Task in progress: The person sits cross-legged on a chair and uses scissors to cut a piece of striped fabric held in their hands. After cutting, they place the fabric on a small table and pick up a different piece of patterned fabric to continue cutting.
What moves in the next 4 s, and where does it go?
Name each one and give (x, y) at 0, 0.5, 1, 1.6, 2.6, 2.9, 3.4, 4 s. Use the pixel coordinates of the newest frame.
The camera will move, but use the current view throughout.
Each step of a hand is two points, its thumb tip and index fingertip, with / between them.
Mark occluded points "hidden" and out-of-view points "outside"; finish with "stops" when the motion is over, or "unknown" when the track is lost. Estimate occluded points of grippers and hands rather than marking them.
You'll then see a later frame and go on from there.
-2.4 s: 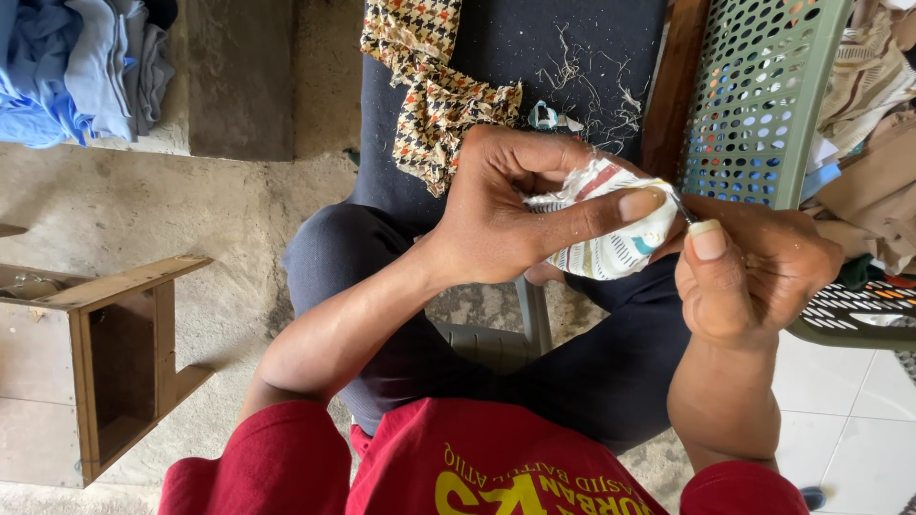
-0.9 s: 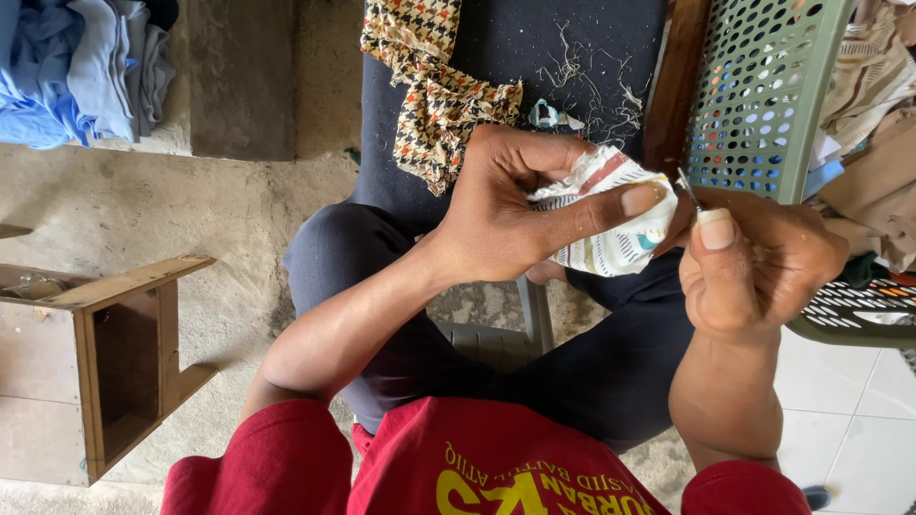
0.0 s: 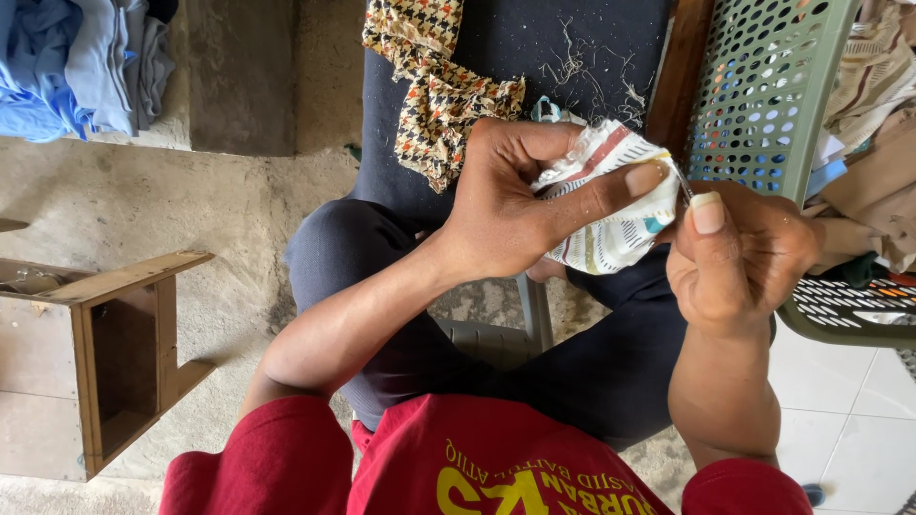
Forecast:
white striped fabric: (613, 197) (613, 196) (613, 196) (613, 197) (614, 200) (617, 201) (615, 186) (616, 169)
silver-white thread snips: (687, 192) (687, 189) (685, 189) (685, 190) (683, 191) (692, 180) (737, 219) (737, 212)
left hand: (652, 178)/(656, 183) (652, 178)/(651, 187) (652, 178)/(648, 195) (650, 179)/(636, 209) (657, 180)/(612, 227) (657, 190)/(636, 217) (649, 171)/(640, 195) (643, 170)/(653, 171)
right hand: (702, 197)/(715, 263) (705, 196)/(717, 260) (703, 201)/(683, 236) (700, 201)/(672, 220) (696, 200)/(671, 200) (710, 197)/(707, 248) (657, 217)/(662, 223) (685, 213)/(695, 222)

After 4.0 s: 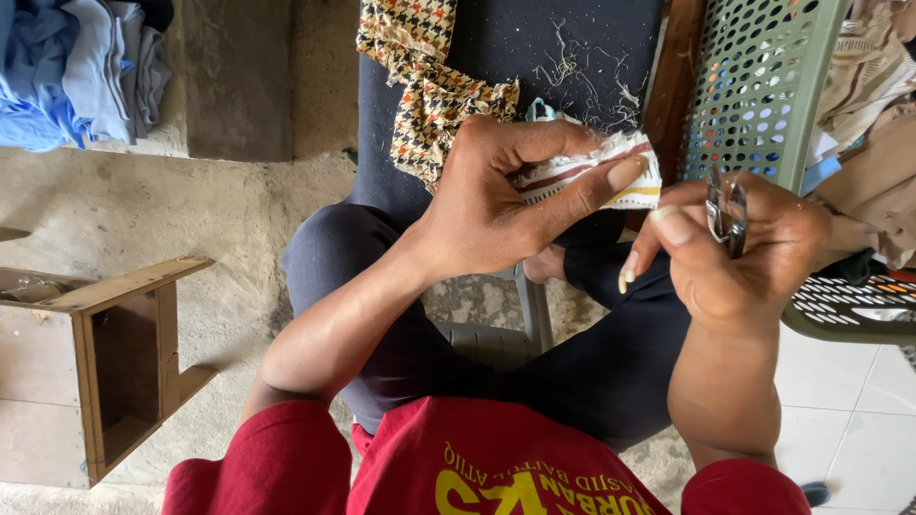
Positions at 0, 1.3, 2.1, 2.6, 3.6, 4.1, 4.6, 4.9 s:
white striped fabric: (601, 172) (605, 171) (604, 171) (604, 171) (608, 182) (612, 187) stops
silver-white thread snips: (726, 212) (674, 189) stops
left hand: (627, 173)/(639, 172) (625, 170)/(642, 165) (629, 173)/(644, 167) (628, 171)/(645, 165) (634, 189)/(648, 163) (639, 189)/(651, 171) (641, 196)/(662, 185) (640, 193)/(653, 182)
right hand: (674, 214)/(685, 222) (681, 197)/(649, 228) (681, 197)/(650, 212) (683, 200)/(653, 213) (682, 202)/(653, 193) (689, 204)/(661, 198) (688, 192)/(655, 219) (690, 206)/(657, 205)

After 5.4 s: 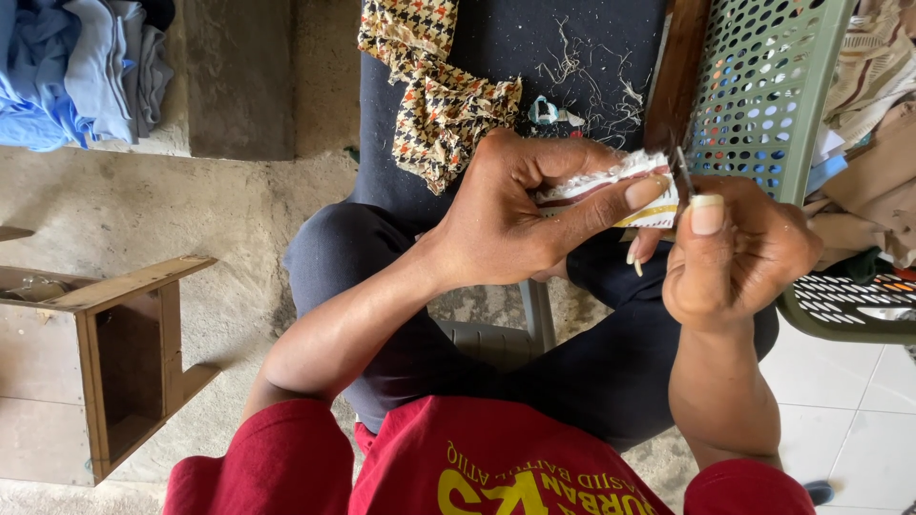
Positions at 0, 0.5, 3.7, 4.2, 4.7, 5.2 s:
white striped fabric: (615, 187) (605, 204) (624, 204) (595, 265) (572, 101) (496, 179)
silver-white thread snips: (686, 183) (726, 191) hidden hidden hidden (723, 175)
left hand: (648, 190)/(651, 207) (645, 209)/(606, 232) (244, 193)/(218, 188) (199, 198)/(145, 203) (262, 106)/(202, 121) (341, 213)/(338, 207)
right hand: (701, 203)/(670, 196) (655, 174)/(649, 171) unknown

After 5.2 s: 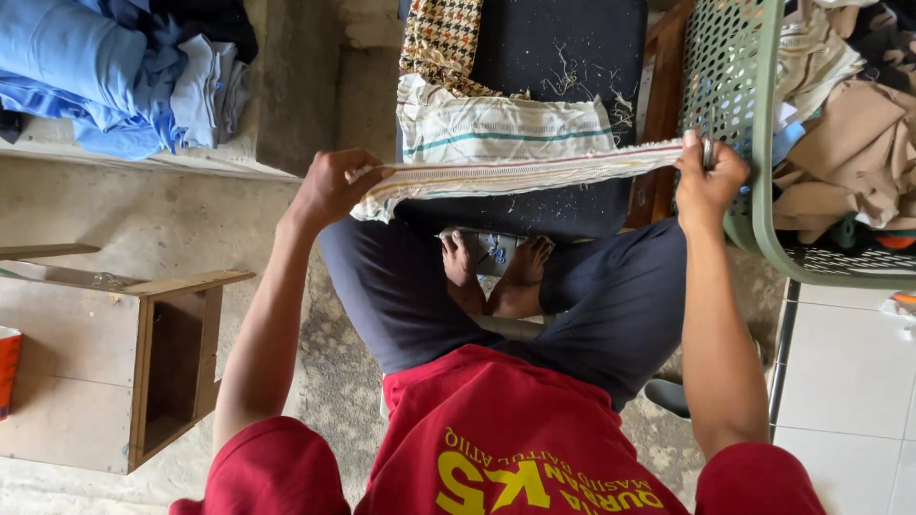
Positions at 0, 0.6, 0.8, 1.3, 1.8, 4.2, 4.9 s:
white striped fabric: (515, 154) (505, 135) (505, 135) (507, 134) (511, 132) (496, 60) (475, 18)
silver-white thread snips: (708, 152) (623, 178) (598, 186) (544, 203) stops
left hand: (389, 172)/(386, 170) (408, 92)/(395, 75) (455, 83)/(448, 71) (504, 116)/(494, 97) (502, 110)/(497, 97) outside (406, 34)/(419, 47)
right hand: (691, 133)/(696, 172) (639, 66)/(660, 76) (597, 106)/(590, 120) (526, 204)/(546, 189) (501, 167)/(502, 170) outside (571, 135)/(568, 130)

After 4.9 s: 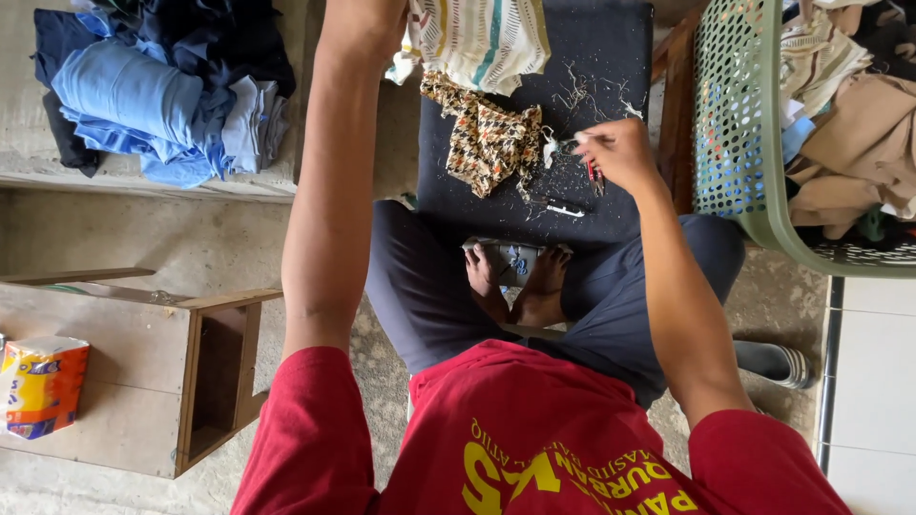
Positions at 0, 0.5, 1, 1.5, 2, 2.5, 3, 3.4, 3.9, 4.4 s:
white striped fabric: (479, 40) (502, 58) (526, 78) (547, 104) (471, 77) (465, 67) (550, 31) (531, 65) stops
crumpled houndstooth fabric: (490, 143) (490, 143) (490, 143) (490, 143) (483, 159) (465, 162) (471, 206) stops
tangle of loose white threads: (594, 97) (594, 97) (594, 97) (594, 97) (594, 97) (594, 97) (594, 97) (594, 97) (614, 104) (618, 111)
right hand: (581, 143)/(577, 138) (618, 88)/(583, 49) (561, 77)/(560, 66) (550, 59)/(550, 30) (496, 176)/(518, 110) (485, 181)/(482, 168) (484, 208)/(475, 189) (503, 176)/(514, 152) (576, 127)/(577, 117) (575, 116)/(576, 102)

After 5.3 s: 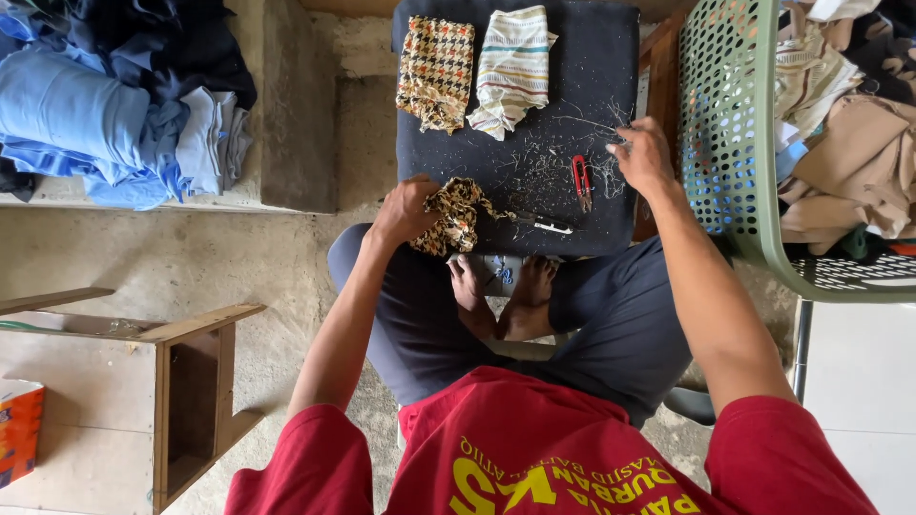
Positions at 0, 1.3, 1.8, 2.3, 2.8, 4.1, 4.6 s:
silver-white thread snips: (550, 226) (550, 226) (550, 226) (550, 226) hidden (542, 230) (565, 213)
crumpled houndstooth fabric: (449, 217) (453, 219) (451, 209) (412, 193) (409, 194) (414, 192) (456, 200)
tangle of loose white threads: (613, 154) (610, 172) (632, 171) hidden hidden hidden hidden
thin houndstooth fabric strip: (495, 212) (495, 212) (495, 212) (495, 212) (478, 201) hidden hidden
left hand: (442, 214)/(439, 201) (443, 218)/(441, 205) (439, 202)/(418, 208) (390, 167)/(390, 186) (390, 168)/(394, 179) (408, 168)/(407, 186) (453, 187)/(445, 214)
right hand: (616, 150)/(618, 134) (605, 177)/(598, 176) (649, 169)/(650, 159) (605, 181)/(605, 179) (509, 198)/(507, 198) (549, 233)/(556, 213) (562, 223)/(570, 217)

